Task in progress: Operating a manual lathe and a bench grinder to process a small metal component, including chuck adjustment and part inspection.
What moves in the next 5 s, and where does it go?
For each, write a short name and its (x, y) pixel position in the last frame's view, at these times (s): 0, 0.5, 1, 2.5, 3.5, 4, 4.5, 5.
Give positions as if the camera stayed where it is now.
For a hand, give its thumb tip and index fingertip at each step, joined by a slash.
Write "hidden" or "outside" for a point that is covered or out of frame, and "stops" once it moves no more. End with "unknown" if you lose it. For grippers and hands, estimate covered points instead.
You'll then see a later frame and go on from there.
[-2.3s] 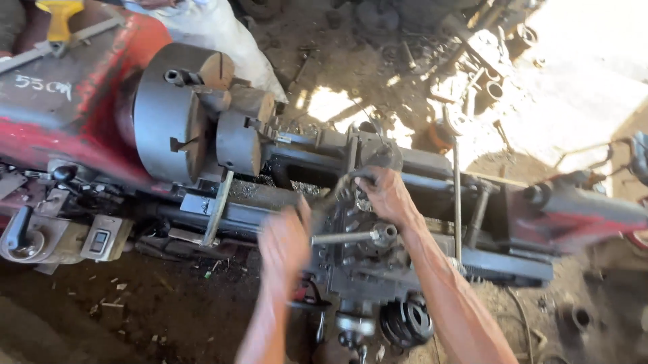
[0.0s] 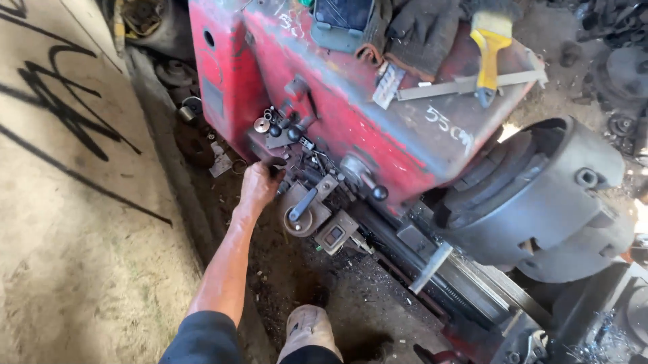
lathe control lever with black knob: (275, 170) (294, 160) hidden hidden hidden hidden hidden hidden
left hand: (285, 169)/(285, 162) (300, 159)/(292, 155) (347, 154)/(340, 150) outside outside unknown

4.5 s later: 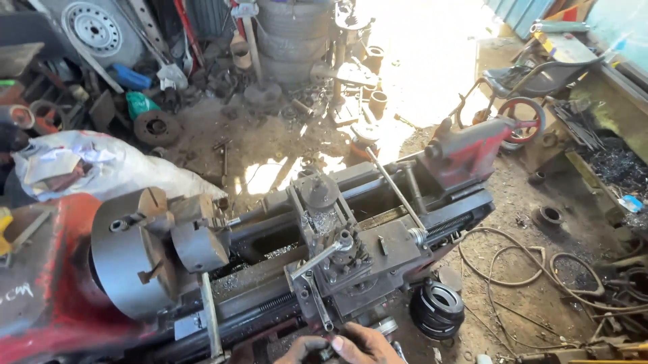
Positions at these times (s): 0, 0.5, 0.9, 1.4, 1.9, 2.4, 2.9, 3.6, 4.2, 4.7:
small flat metal piece: hidden (325, 309) hidden hidden hidden hidden (444, 338) (395, 338) (455, 304) (520, 268)
cylindrical slotted metal component: (329, 354) (330, 325) (324, 320) (324, 327) (384, 344) (436, 355) (450, 351) (416, 338) (422, 306) (550, 257)
left hand: (337, 358)/(329, 345) (328, 316)/(331, 309) (318, 317)/(319, 317) (323, 312)/(322, 323) (384, 337)/(370, 329) outside/(421, 352) (444, 349)/(437, 330) (391, 323)/(396, 324) (421, 315)/(413, 308) (521, 276)/(518, 271)
right hand: (334, 338)/(329, 345) (336, 319)/(341, 332) (322, 320)/(315, 337) (312, 345)/(335, 318) (367, 348)/(365, 342) (452, 328)/outside (457, 347)/(445, 350) (420, 352)/(413, 326) (434, 302)/(419, 294) (558, 271)/(559, 247)

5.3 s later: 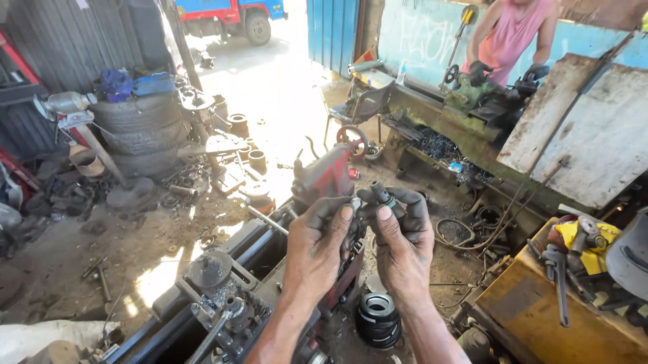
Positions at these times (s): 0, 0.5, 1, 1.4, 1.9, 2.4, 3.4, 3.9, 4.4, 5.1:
small flat metal piece: (355, 203) (351, 176) (352, 177) (356, 178) (361, 182) (360, 176) (408, 78) (406, 81) (322, 272) (288, 349)
cylindrical slotted metal component: (383, 196) (366, 177) (366, 181) (368, 184) (367, 187) (365, 180) (418, 83) (416, 85) (365, 284) (310, 292)
left hand: (350, 215)/(357, 209) (345, 179)/(351, 154) (349, 179)/(355, 165) (355, 186)/(358, 171) (356, 187)/(361, 177) (358, 184)/(361, 169) (416, 52)/(401, 68) (403, 57)/(398, 70) (303, 287)/(307, 282) (284, 347)/(297, 350)
right hand: (381, 213)/(388, 196) (367, 197)/(374, 180) (364, 201)/(375, 182) (363, 204)/(374, 184) (363, 206)/(373, 185) (363, 203)/(374, 180) (406, 104)/(425, 83) (397, 108)/(423, 88) (349, 297)/(345, 263) (298, 297)/(306, 298)

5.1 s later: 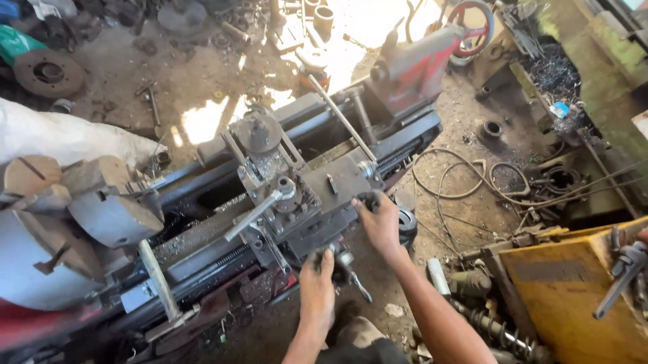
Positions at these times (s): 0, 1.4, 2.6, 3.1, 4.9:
small flat metal piece: (331, 249) hidden outside outside outside
left hand: (330, 247)/(339, 252) (616, 132)/(603, 138) outside outside outside
right hand: (354, 202)/(362, 205) (609, 142)/(605, 143) outside outside outside

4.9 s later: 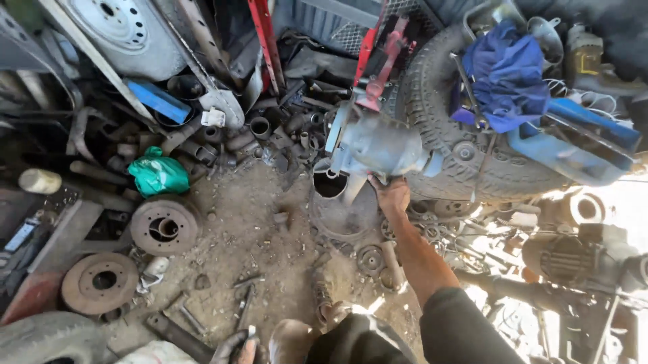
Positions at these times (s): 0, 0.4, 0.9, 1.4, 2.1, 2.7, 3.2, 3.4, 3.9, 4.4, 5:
small flat metal piece: (251, 332) (274, 188) (319, 124) (325, 123) (323, 122) (325, 126) (325, 124) (325, 123) (332, 132) (435, 179) (441, 176)
left hand: (252, 341)/(251, 334) (270, 193)/(269, 189) (315, 127)/(317, 124) (321, 125)/(325, 120) (320, 123)/(324, 121) (319, 126)/(323, 125) (321, 124)/(325, 122) (321, 123)/(325, 121) (327, 134)/(329, 130) (433, 181)/(434, 175) (445, 175)/(444, 176)
right hand: (367, 176)/(391, 184) (378, 166)/(392, 171) (373, 264)/(373, 280) (349, 291)/(347, 320) (353, 296)/(349, 323) (348, 293)/(349, 318) (347, 296)/(355, 323) (348, 295)/(353, 321) (359, 221)/(351, 242) (431, 179)/(426, 182) (439, 179)/(432, 183)

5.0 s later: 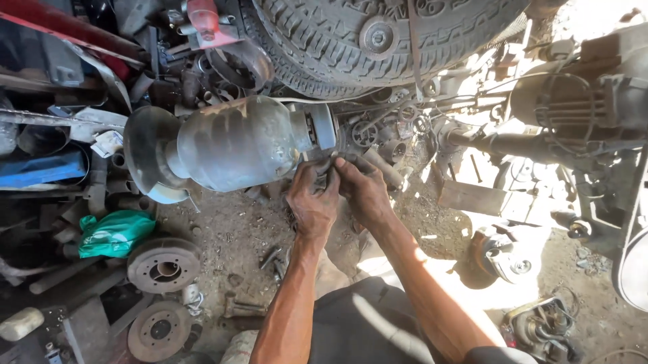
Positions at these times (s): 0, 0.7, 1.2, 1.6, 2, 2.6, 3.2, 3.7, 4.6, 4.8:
small flat metal piece: (333, 157) (331, 151) (331, 150) (330, 151) (334, 150) (329, 156) (342, 158) (231, 234) (161, 210) (169, 208)
left hand: (334, 160)/(333, 166) (330, 155)/(330, 161) (330, 156)/(329, 163) (329, 156)/(329, 164) (333, 154)/(333, 161) (328, 166)/(325, 155) (346, 161)/(343, 161) (236, 247)/(228, 232) (142, 216)/(154, 219) (159, 214)/(172, 215)
right hand: (334, 160)/(332, 162) (332, 151)/(332, 153) (331, 151)/(330, 153) (329, 152)/(329, 154) (334, 152)/(333, 154) (333, 161)/(331, 159) (343, 155)/(342, 164) (230, 231)/(235, 234) (174, 207)/(189, 209) (174, 203)/(188, 201)

